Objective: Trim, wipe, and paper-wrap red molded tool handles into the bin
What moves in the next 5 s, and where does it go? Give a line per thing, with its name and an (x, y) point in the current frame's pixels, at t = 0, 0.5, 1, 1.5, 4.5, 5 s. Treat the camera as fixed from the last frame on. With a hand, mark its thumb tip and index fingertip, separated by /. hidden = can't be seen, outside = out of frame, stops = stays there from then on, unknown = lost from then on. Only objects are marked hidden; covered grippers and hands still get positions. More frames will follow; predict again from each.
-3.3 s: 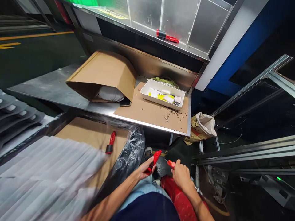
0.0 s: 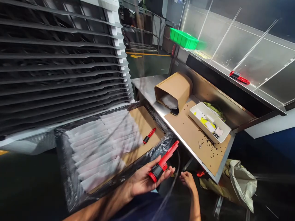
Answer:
red tool handle with black band: (164, 161) (163, 163) (166, 155) (208, 140) hidden hidden
left hand: (164, 158)/(172, 165) (163, 160)/(168, 168) (167, 155)/(172, 158) (208, 137)/(211, 145) unknown
right hand: (180, 170)/(181, 174) (177, 170)/(179, 176) (184, 160)/(183, 164) (225, 150)/(217, 152) unknown

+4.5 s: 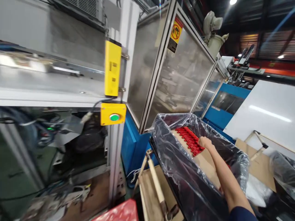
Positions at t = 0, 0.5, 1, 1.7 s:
plain red molded handle: hidden (196, 150) (204, 141) (119, 147)
right hand: (195, 142)/(197, 141) (192, 152)/(194, 150) (212, 134)/(212, 139) (134, 141)/(141, 148)

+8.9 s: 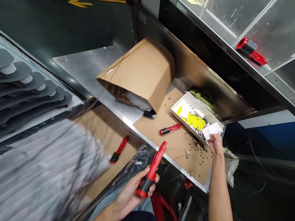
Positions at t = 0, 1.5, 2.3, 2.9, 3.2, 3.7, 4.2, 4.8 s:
red tool handle with black band: (152, 169) (156, 193) (158, 202) (158, 203) (158, 200) (159, 210) (158, 207) (152, 192)
small white wiping cloth: (212, 130) (183, 201) (177, 186) (173, 190) (161, 203) (164, 215) (171, 204) (195, 177)
left hand: (151, 169)/(156, 173) (153, 192)/(163, 190) (154, 195)/(157, 216) (153, 195)/(158, 215) (153, 195)/(157, 216) (157, 200)/outside (156, 195)/(158, 217) (148, 189)/(155, 203)
right hand: (210, 131)/(209, 130) (182, 204)/(190, 179) (171, 202)/(168, 192) (170, 210)/(162, 205) (168, 213)/(161, 211) outside outside (195, 182)/(198, 169)

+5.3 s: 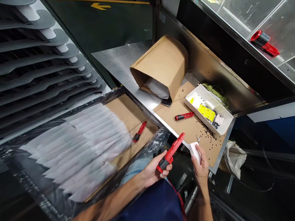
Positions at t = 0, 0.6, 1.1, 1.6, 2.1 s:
small white wiping cloth: (195, 152) (185, 145) (174, 154) (179, 151) (203, 139)
left hand: (169, 150)/(175, 159) (167, 152)/(175, 156) (170, 155)/(172, 163) stops
right hand: (194, 156)/(195, 146) (185, 152)/(183, 143) (179, 159)/(173, 154) (183, 158)/(177, 152) (202, 143)/(201, 137)

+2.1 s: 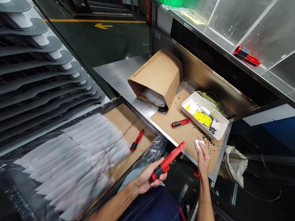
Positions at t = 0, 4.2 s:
orange-red air blow gun: (196, 174) (180, 195)
red tool handle with black band: (168, 161) (156, 154)
small white wiping cloth: (199, 145) (215, 124)
left hand: (165, 156)/(167, 171) (152, 153)/(158, 155)
right hand: (198, 149)/(197, 143) (178, 199)/(178, 192)

